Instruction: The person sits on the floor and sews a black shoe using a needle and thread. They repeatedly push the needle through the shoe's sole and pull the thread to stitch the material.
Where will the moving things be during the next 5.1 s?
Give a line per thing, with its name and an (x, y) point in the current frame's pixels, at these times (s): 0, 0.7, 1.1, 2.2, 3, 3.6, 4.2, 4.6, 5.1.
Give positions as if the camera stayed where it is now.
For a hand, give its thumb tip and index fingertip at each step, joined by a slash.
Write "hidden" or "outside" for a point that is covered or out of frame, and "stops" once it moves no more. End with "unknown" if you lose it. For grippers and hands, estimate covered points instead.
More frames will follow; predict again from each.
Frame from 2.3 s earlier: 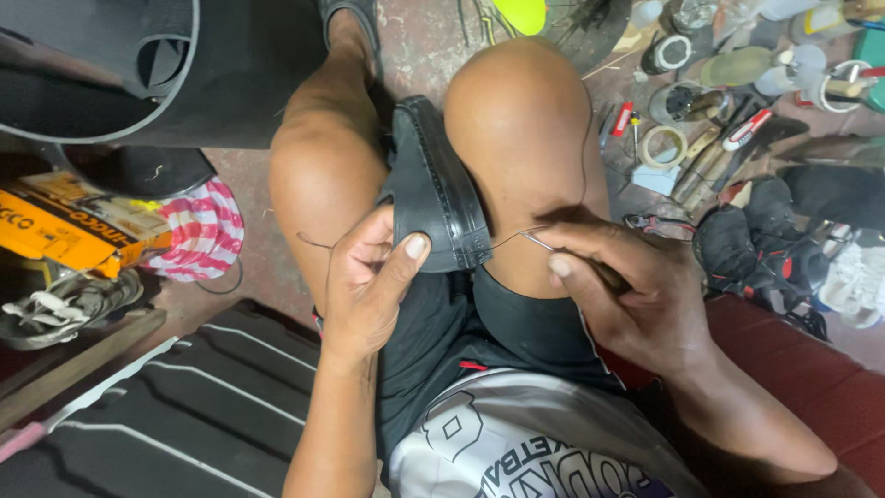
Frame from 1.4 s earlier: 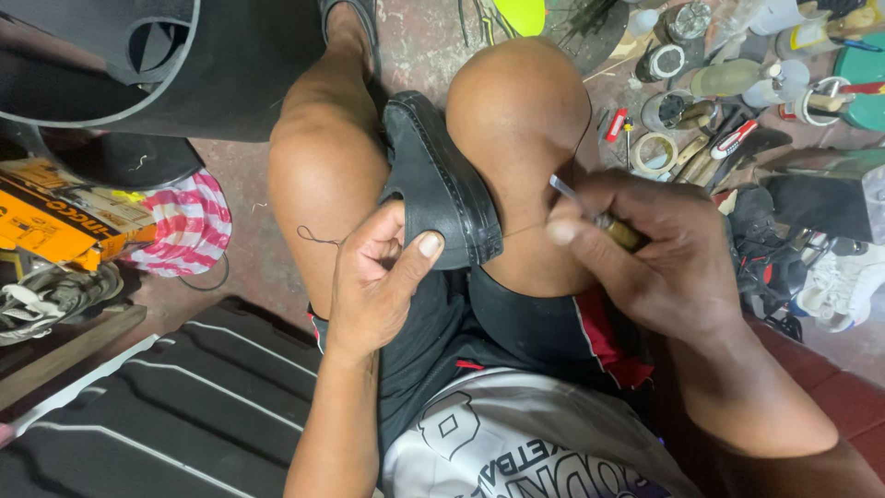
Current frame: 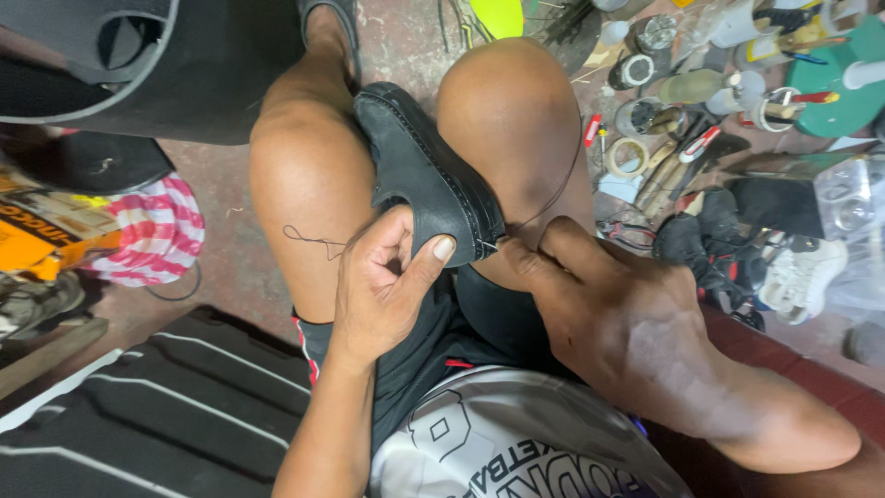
black shoe: (433, 180) (425, 180) (424, 194) (435, 191) (435, 191) (435, 183) (430, 198) (433, 186) (433, 186)
stitching awl needle: (494, 246) (500, 253) (503, 256) (523, 247) (506, 263) (504, 260) (562, 253) (609, 270) (613, 278)
black thread: (542, 208) (339, 242) (345, 276) (283, 324) (332, 309) (333, 295) (536, 230) (534, 225) (524, 241)
left hand: (449, 239)/(437, 249) (469, 253)/(424, 270) (299, 315)/(314, 329) (378, 265)/(384, 276) (448, 260)/(442, 267) (458, 258)/(450, 259) (436, 253)/(445, 264) (409, 298)/(390, 278) (473, 287)/(469, 280)
right hand: (560, 289)/(518, 243) (514, 286)/(504, 276) (538, 278)/(529, 270) (536, 257)/(542, 251) (536, 279)/(529, 268) (551, 290)/(529, 266) (536, 271)/(613, 259) (544, 269)/(624, 271) (514, 294)/(580, 269)

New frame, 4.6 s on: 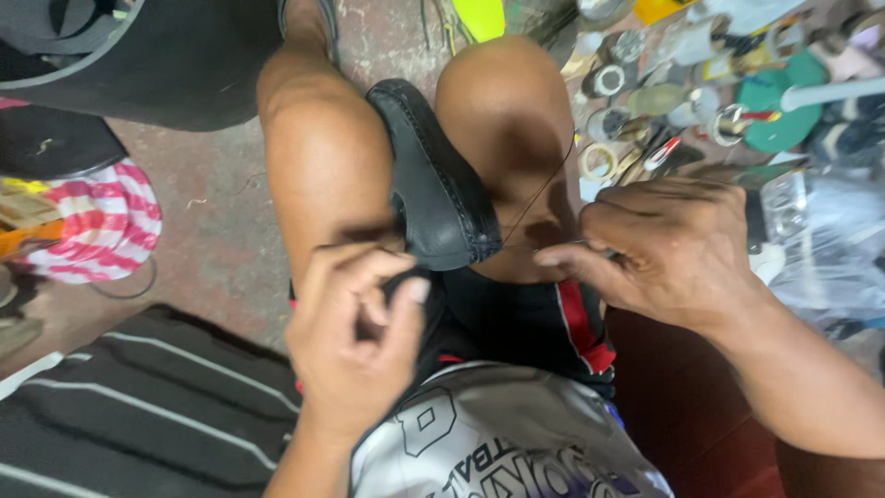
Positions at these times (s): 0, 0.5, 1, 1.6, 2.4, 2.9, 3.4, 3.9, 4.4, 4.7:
stitching awl needle: (606, 252) (610, 259) (614, 267) (593, 258) (564, 246) (540, 239) (540, 236) (537, 239) (556, 227) (608, 226)
black thread: (532, 210) (522, 224) (527, 267) (524, 195) (554, 161) (426, 257) (370, 276) (565, 169) (567, 162) (528, 244)
left hand: (416, 277)/(400, 254) (482, 265)/(479, 257) (453, 271)/(449, 210) (514, 290)/(452, 174) (392, 254)/(410, 229) (406, 270)/(381, 303) (302, 258)/(310, 249) (455, 240)/(454, 260) (443, 234)/(407, 254) (449, 246)/(443, 241)
right hand: (545, 252)/(618, 253) (516, 275)/(577, 252) (573, 288)/(577, 278) (674, 126)/(670, 112) (526, 282)/(509, 208) (479, 257)/(497, 197) (482, 263)/(499, 199) (494, 278)/(506, 169) (523, 258)/(538, 213) (568, 235)/(576, 241)

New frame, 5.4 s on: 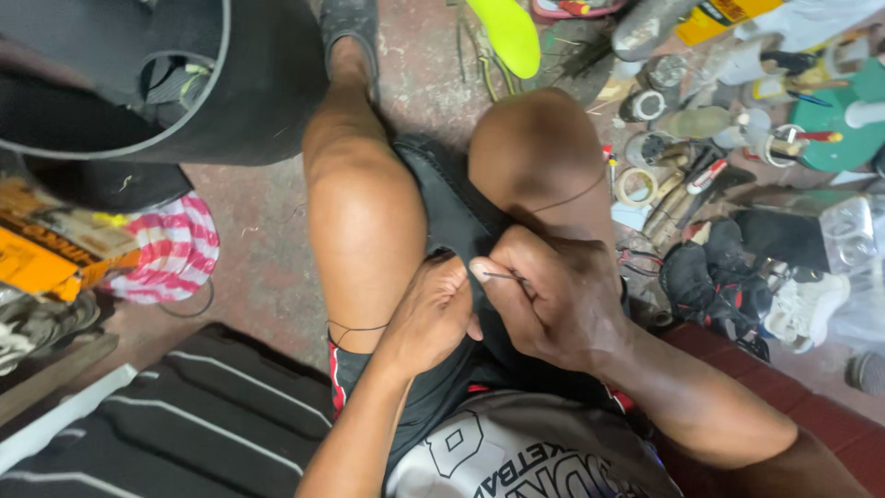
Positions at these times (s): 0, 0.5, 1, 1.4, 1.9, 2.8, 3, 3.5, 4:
stitching awl needle: (517, 281) (512, 275) (507, 270) (508, 270) (528, 266) (561, 261) (554, 271) (562, 267) (551, 272)
black thread: (567, 198) (562, 216) (562, 216) (562, 216) (562, 216) (310, 337) (581, 213) (323, 334) (337, 329)
left hand: (476, 271)/(501, 274) (466, 272)/(475, 238) (475, 277)/(478, 241) (485, 280)/(469, 270) (480, 294)/(452, 290) (409, 328)/(404, 328) (386, 308)/(376, 306) (425, 322)/(412, 317) (469, 293)/(465, 285)
right hand: (485, 261)/(506, 277) (660, 218)/(622, 217) (562, 298)/(528, 266) (557, 311)/(528, 276) (538, 305)/(520, 278) (583, 284)/(602, 282) (579, 287)/(583, 276) (583, 279)/(586, 268) (577, 284)/(575, 273)

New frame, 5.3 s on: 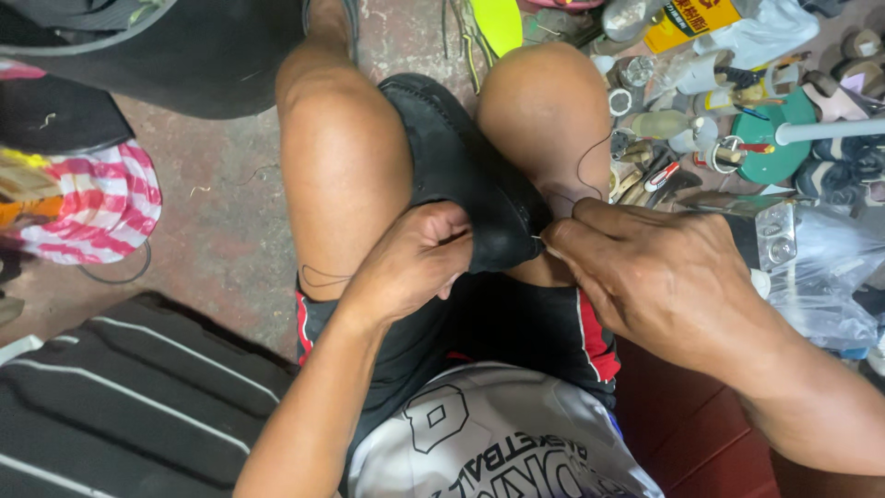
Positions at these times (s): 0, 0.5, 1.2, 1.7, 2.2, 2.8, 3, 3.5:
stitching awl needle: (539, 238) (536, 239) (622, 263) (555, 265) (615, 253) (636, 270) (501, 262) hidden
black thread: (324, 277) (320, 279) (555, 213) (536, 258) (563, 252) (569, 275) (499, 261) (561, 177)
left hand: (485, 236)/(484, 253) (474, 243)/(467, 265) (452, 270)/(438, 237) (503, 262)/(506, 251) (437, 247)/(435, 245) (525, 282)/(523, 194) (547, 296)/(505, 178) (565, 304)/(487, 168)
right hand: (575, 262)/(560, 237) (562, 259)/(564, 240) (572, 269)/(621, 255) (539, 303)/(553, 229) (579, 275)/(588, 267) (571, 291)/(582, 279) (510, 274)/(517, 256) (701, 172)/(695, 158)

